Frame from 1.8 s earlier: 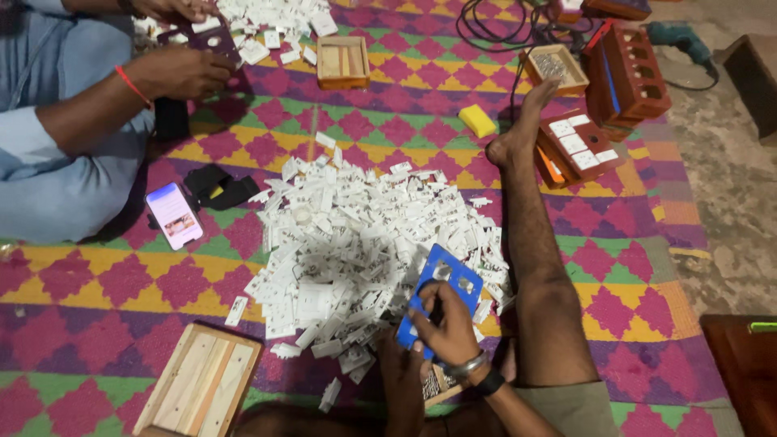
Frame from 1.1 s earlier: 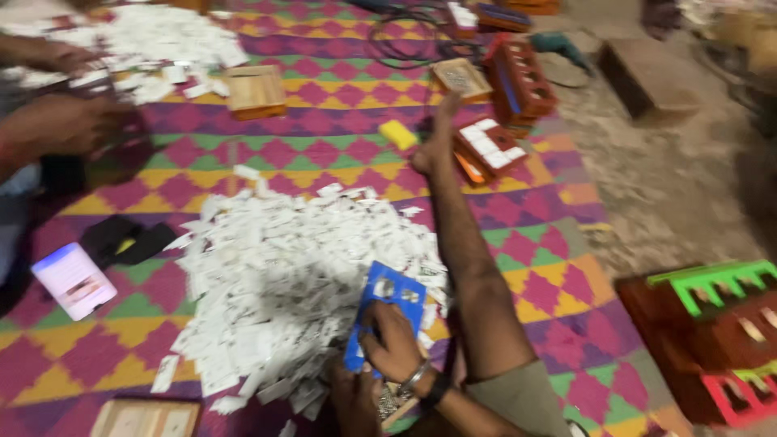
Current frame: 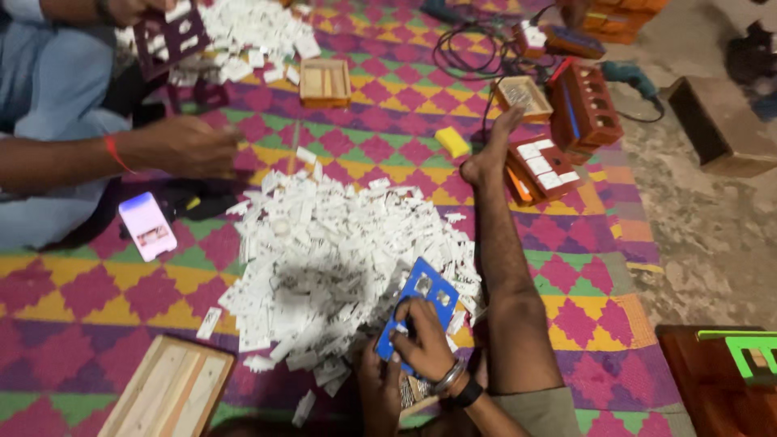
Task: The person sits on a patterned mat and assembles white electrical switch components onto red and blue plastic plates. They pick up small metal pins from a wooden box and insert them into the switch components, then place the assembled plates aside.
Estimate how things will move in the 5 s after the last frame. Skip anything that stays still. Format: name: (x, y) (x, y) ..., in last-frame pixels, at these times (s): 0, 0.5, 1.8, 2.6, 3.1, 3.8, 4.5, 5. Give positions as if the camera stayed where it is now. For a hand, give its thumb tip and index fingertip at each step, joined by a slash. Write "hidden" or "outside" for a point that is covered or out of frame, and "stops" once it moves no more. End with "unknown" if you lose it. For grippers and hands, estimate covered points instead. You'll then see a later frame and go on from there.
blue plastic switch plate: (416, 313) (421, 311) (438, 321) (438, 318) (403, 321) (362, 341) (354, 341) (288, 345)
white square socket: hidden (408, 337) hidden hidden (394, 345) (351, 378) (350, 377) (298, 386)
left hand: (397, 347)/(386, 327) (405, 352)/(397, 332) (410, 351)/(406, 324) (411, 345)/(414, 324) (396, 359)/(400, 339) (301, 360)/(319, 337) (297, 360)/(317, 335) (234, 397)/(251, 364)
right hand: (398, 333)/(403, 318) (414, 325)/(417, 312) (531, 87)/(538, 89) (552, 109)/(535, 124) (563, 107)/(541, 123) (418, 307)/(408, 306) (547, 121)/(534, 126) (466, 246)/(466, 238)

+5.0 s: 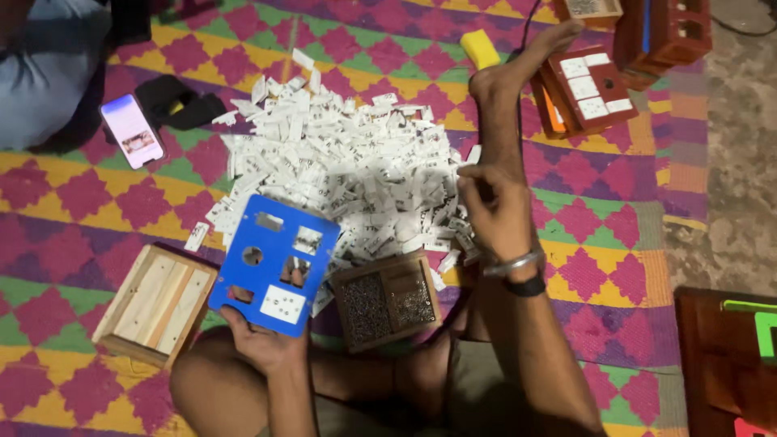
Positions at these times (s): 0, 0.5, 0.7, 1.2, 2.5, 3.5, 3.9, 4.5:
blue plastic switch plate: (274, 265) (300, 260) (304, 260) (305, 260) (354, 253) (329, 255) (342, 255) (351, 253)
white square socket: (283, 303) (304, 297) (308, 295) (310, 290) (354, 288) (330, 290) (342, 289) (351, 289)
narrow white switch: hidden hidden hidden (438, 217) (386, 267) (346, 270) (358, 271) (367, 271)
narrow white switch: hidden hidden hidden hidden hidden hidden (433, 203) (413, 242)
left hand: (220, 307)/(236, 280) (245, 298)/(264, 266) (251, 294)/(275, 262) (251, 289)/(280, 256) (299, 273)/(319, 251) (274, 281)/(298, 254) (289, 278)/(307, 259) (299, 275)/(321, 251)
right hand: (466, 182)/(469, 172) (423, 234)/(412, 209) (420, 232)/(415, 213) (439, 220)/(440, 202) (386, 281)/(394, 264) (407, 210)/(407, 193) (448, 204)/(442, 206) (430, 254)/(428, 252)

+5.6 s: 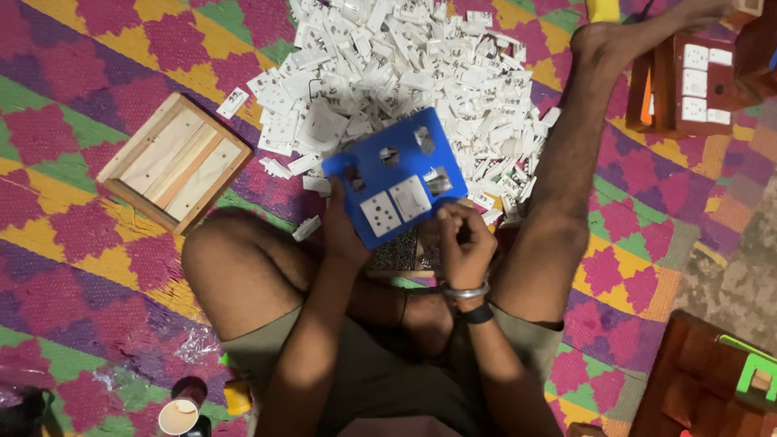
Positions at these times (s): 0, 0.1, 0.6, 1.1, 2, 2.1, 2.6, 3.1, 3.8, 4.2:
blue plastic switch plate: (395, 176) (380, 169) (371, 173) (374, 173) (405, 182) (405, 184) (389, 177) (368, 169) (374, 169) (396, 177)
white square socket: (381, 212) (370, 207) (361, 205) (363, 205) (394, 216) (393, 216) (380, 208) (362, 200) (367, 201) (388, 210)
narrow white switch: (404, 202) (392, 194) (381, 192) (384, 192) (414, 205) (413, 204) (400, 195) (381, 185) (388, 187) (407, 198)
narrow white switch: (418, 194) (405, 187) (394, 184) (396, 185) (427, 198) (426, 198) (411, 187) (392, 178) (399, 178) (418, 190)
left hand: (331, 180)/(358, 164) (319, 177)/(343, 162) (310, 176)/(338, 157) (315, 172)/(344, 153) (351, 183)/(378, 167) (351, 184)/(378, 168) (331, 177)/(356, 162) (311, 174)/(336, 157) (323, 171)/(348, 154) (344, 177)/(369, 161)
right hand: (438, 220)/(439, 216) (422, 238)/(425, 224) (397, 238)/(394, 226) (421, 225)/(418, 221) (440, 217)/(439, 212) (440, 217)/(438, 213) (424, 216)/(432, 211) (402, 234)/(400, 229) (415, 227)/(423, 230) (436, 224)/(437, 216)

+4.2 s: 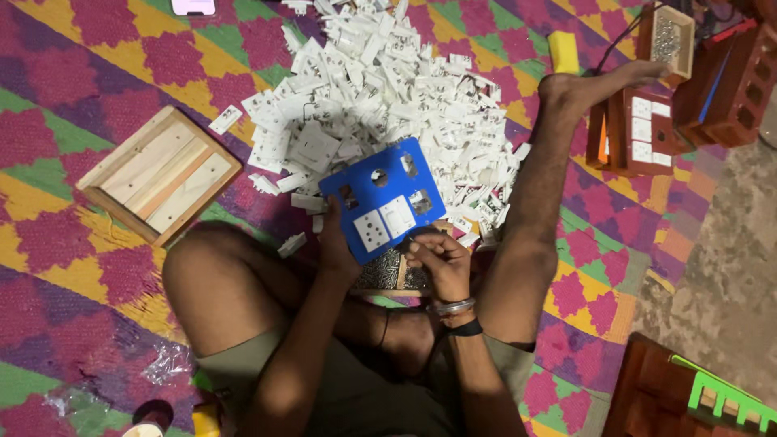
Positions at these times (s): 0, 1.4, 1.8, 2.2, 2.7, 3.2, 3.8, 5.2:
blue plastic switch plate: (381, 199) (364, 193) (370, 194) (387, 207) (389, 210) (350, 190) (355, 191) (364, 198)
white square socket: (371, 231) (355, 222) (361, 224) (376, 237) (377, 240) (345, 221) (347, 220) (353, 227)
narrow white switch: (391, 220) (374, 209) (380, 212) (396, 227) (397, 230) (363, 205) (367, 207) (373, 213)
narrow white switch: (402, 212) (384, 200) (391, 204) (408, 220) (391, 209) (375, 199) (378, 201) (385, 208)
left hand: (330, 196)/(356, 183) (308, 193)/(332, 178) (316, 193)/(340, 176) (338, 201)/(364, 189) (339, 203)/(365, 193) (295, 194)/(319, 178) (298, 195)/(320, 178) (309, 193)/(334, 178)
right hand: (417, 246)/(418, 238) (384, 253)/(386, 245) (410, 248)/(406, 239) (420, 218)/(417, 212) (408, 215)/(414, 211) (391, 249)/(401, 241) (387, 254)/(388, 251) (391, 242)/(389, 234)

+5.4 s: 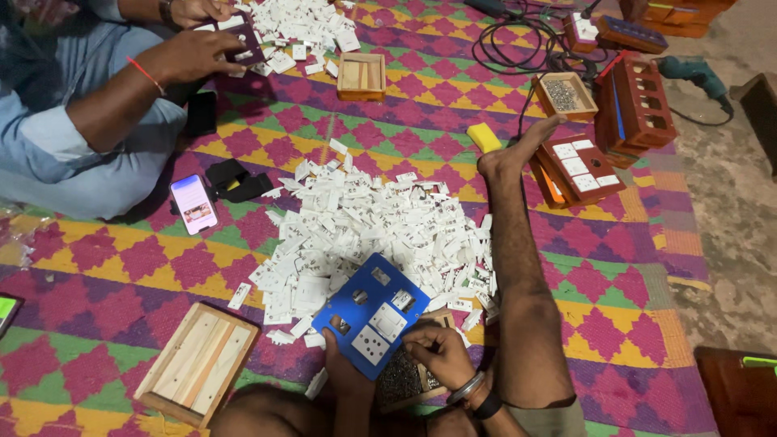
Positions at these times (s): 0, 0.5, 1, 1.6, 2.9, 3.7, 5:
blue plastic switch plate: (370, 316) (376, 316) (387, 319) (399, 320) (410, 325) (391, 334) (420, 364)
white square socket: (370, 345) (374, 346) (384, 349) (397, 351) (406, 358) (379, 370) (414, 393)
narrow white switch: (384, 325) (389, 327) (400, 333) (413, 336) (422, 344) (400, 359) hidden
narrow white switch: (392, 317) (397, 319) (408, 324) (421, 328) hidden (411, 352) hidden
left hand: (322, 328)/(342, 306) (327, 328)/(346, 308) (338, 326)/(361, 307) (355, 326)/(377, 309) (362, 333)/(384, 316) (392, 347)/(349, 331) (427, 409)/(417, 348)
right hand: (409, 347)/(404, 341) (412, 345)/(408, 340) (417, 334)/(417, 332) (430, 325)/(429, 321) (427, 327)/(429, 322) (433, 327)/(431, 319) (432, 292)/(425, 300)

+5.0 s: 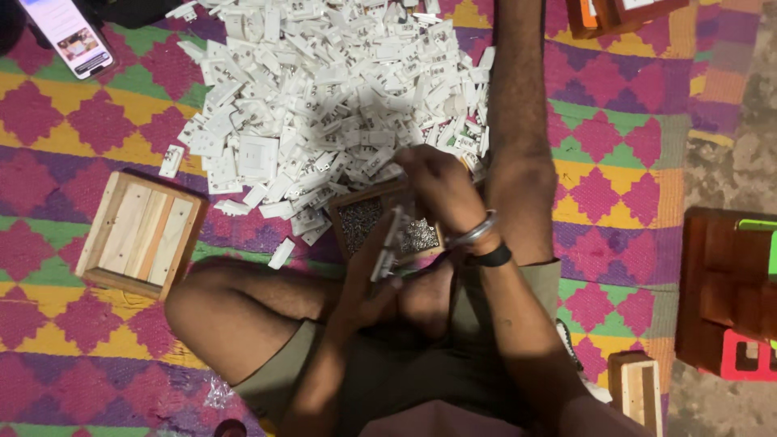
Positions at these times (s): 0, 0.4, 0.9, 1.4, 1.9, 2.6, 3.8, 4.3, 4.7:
blue plastic switch plate: (391, 237) (366, 205) (337, 197) (347, 197) (372, 197) (380, 207) (380, 208) (375, 203) (372, 202)
white square socket: (384, 265) (342, 240) (315, 230) (328, 224) (349, 224) (358, 232) (357, 231) (351, 225) (348, 224)
narrow white switch: hidden (349, 212) (316, 202) (331, 198) (354, 199) (366, 208) (366, 207) (358, 201) (353, 199)
narrow white switch: hidden (353, 198) (318, 188) (333, 184) (358, 184) (371, 194) (370, 193) (361, 189) (358, 186)
left hand: (397, 279)/(389, 219) (327, 259)/(340, 211) (298, 240)/(311, 205) (314, 231)/(323, 204) (331, 227)/(347, 201) (356, 238)/(359, 222) (343, 226)/(359, 203) (333, 221)/(351, 202) (329, 220)/(347, 199)
right hand: (408, 156)/(399, 164) (409, 166)/(412, 162) (414, 239)/(417, 240) (414, 243)/(412, 238) (413, 200)/(410, 199) (390, 198)/(388, 198) (383, 192)/(394, 201) (390, 211)/(382, 192) (391, 217)/(380, 195)

